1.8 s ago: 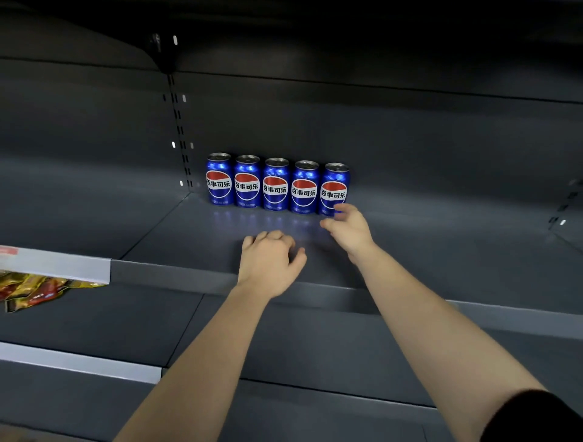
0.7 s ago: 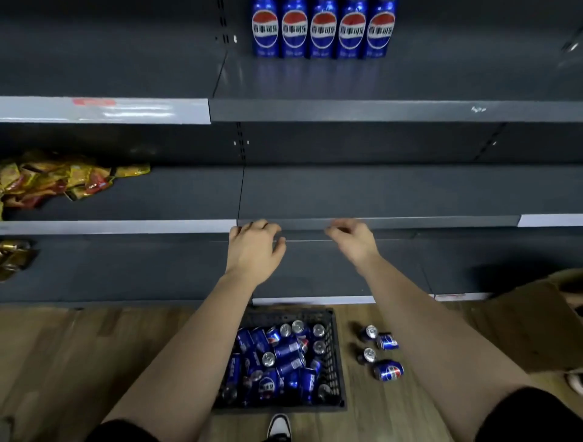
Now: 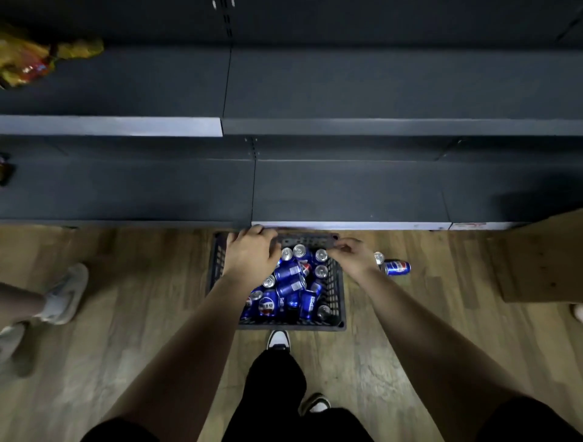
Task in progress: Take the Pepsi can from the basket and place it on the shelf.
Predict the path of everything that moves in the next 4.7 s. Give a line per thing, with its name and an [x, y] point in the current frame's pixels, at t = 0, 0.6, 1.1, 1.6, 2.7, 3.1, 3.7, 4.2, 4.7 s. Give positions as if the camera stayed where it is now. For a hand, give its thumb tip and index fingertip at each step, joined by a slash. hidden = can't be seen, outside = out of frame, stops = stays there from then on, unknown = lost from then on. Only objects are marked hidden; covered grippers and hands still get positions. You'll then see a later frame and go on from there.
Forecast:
blue Pepsi can: [308, 303] [308, 303] [308, 303] [305, 301] [302, 289] [313, 262] [351, 36] outside outside
left hand: [277, 241]/[274, 230] [278, 277]/[276, 269] [278, 281]/[277, 274] [280, 279]/[279, 271] [293, 269]/[289, 263] [313, 235]/[309, 233] [380, 42]/[340, 40] outside outside
right hand: [327, 251]/[331, 246] [311, 289]/[315, 288] [305, 296]/[312, 292] [306, 293]/[312, 292] [305, 271]/[298, 273] [314, 238]/[304, 241] [327, 127]/[334, 86] outside outside

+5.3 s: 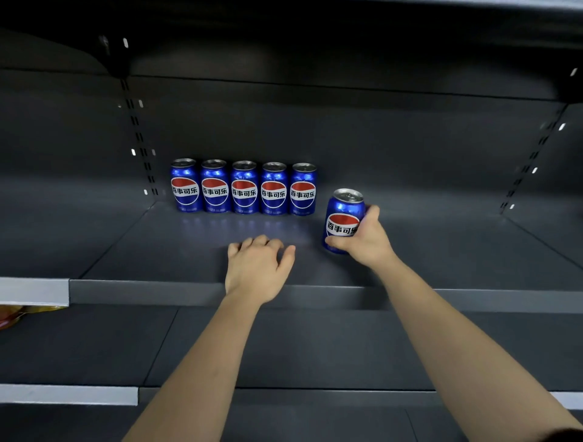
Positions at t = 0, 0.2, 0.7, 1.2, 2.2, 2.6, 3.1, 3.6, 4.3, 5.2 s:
blue Pepsi can: [344, 221] [342, 213] [336, 196] [332, 190] stops
left hand: [288, 246]/[281, 253] [289, 245]/[281, 253] [289, 244]/[280, 252] [289, 245]/[280, 253] [266, 269]/[264, 262] [172, 368]/[180, 349] outside outside outside outside
right hand: [327, 240]/[356, 216] [325, 231]/[357, 211] [326, 216]/[349, 201] [318, 211]/[340, 197] [311, 237]/[315, 227] [244, 313]/[239, 314] outside outside outside outside

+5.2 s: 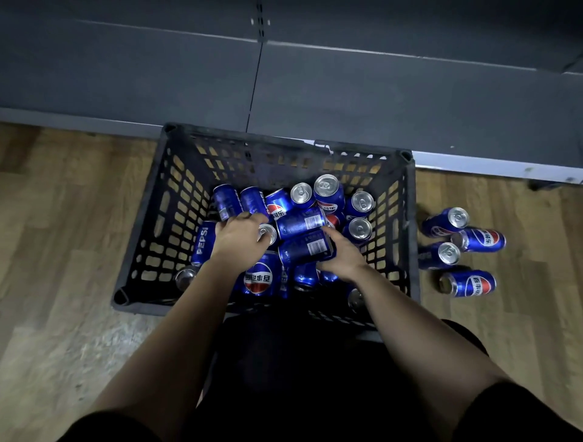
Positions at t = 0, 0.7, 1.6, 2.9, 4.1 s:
left hand: [269, 230]/[266, 217] [275, 227]/[272, 215] [296, 238]/[313, 208] unknown
right hand: [318, 270]/[324, 227] [312, 247]/[329, 255] [327, 240]/[312, 239] unknown

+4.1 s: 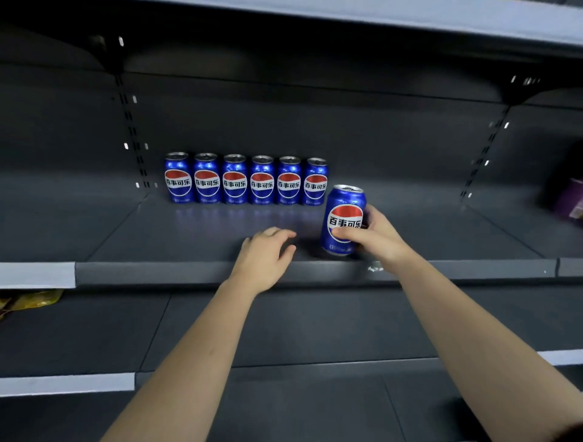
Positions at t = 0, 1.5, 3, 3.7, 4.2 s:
blue Pepsi can: [343, 221] [341, 185] [325, 201] [325, 201] hidden
left hand: [292, 246]/[294, 233] [288, 238]/[280, 237] [148, 374]/[152, 341] outside outside
right hand: [332, 235]/[340, 213] [334, 201]/[351, 191] [223, 345]/[223, 337] outside outside

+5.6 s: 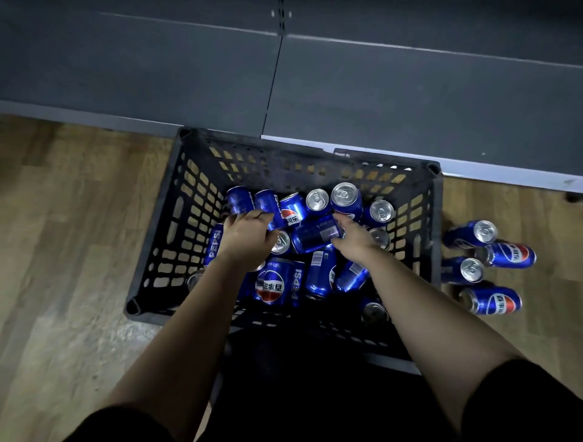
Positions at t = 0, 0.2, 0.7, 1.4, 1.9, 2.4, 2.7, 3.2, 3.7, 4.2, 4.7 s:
blue Pepsi can: [316, 234] [315, 233] [318, 243] [320, 239] [346, 229] hidden hidden hidden hidden hidden hidden
left hand: [277, 228]/[271, 214] [275, 232]/[269, 219] [276, 235]/[271, 221] [288, 252]/[300, 209] [288, 239]/[333, 167] unknown
right hand: [334, 240]/[335, 216] [326, 245]/[332, 212] [324, 263]/[334, 230] [339, 229]/[328, 243] [378, 256]/[337, 240] unknown

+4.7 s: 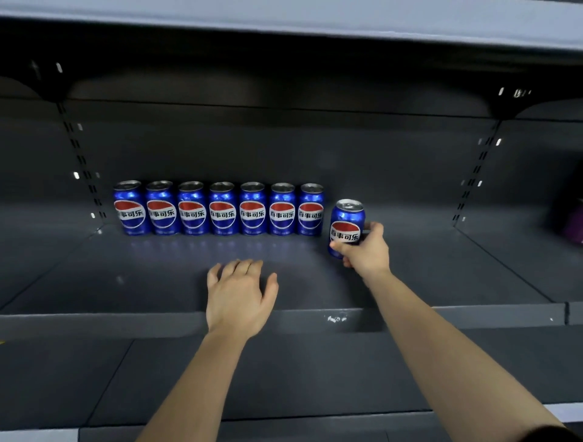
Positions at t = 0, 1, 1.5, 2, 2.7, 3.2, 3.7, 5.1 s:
blue Pepsi can: [346, 229] [339, 211] [341, 211] [341, 211] [341, 211] [341, 211] hidden hidden
left hand: [272, 275]/[261, 262] [266, 276]/[260, 277] [245, 277]/[256, 256] [83, 359]/[131, 315] outside outside outside outside
right hand: [333, 245]/[360, 229] [330, 236]/[339, 229] [315, 243]/[338, 230] [228, 298]/[226, 291] outside outside outside outside

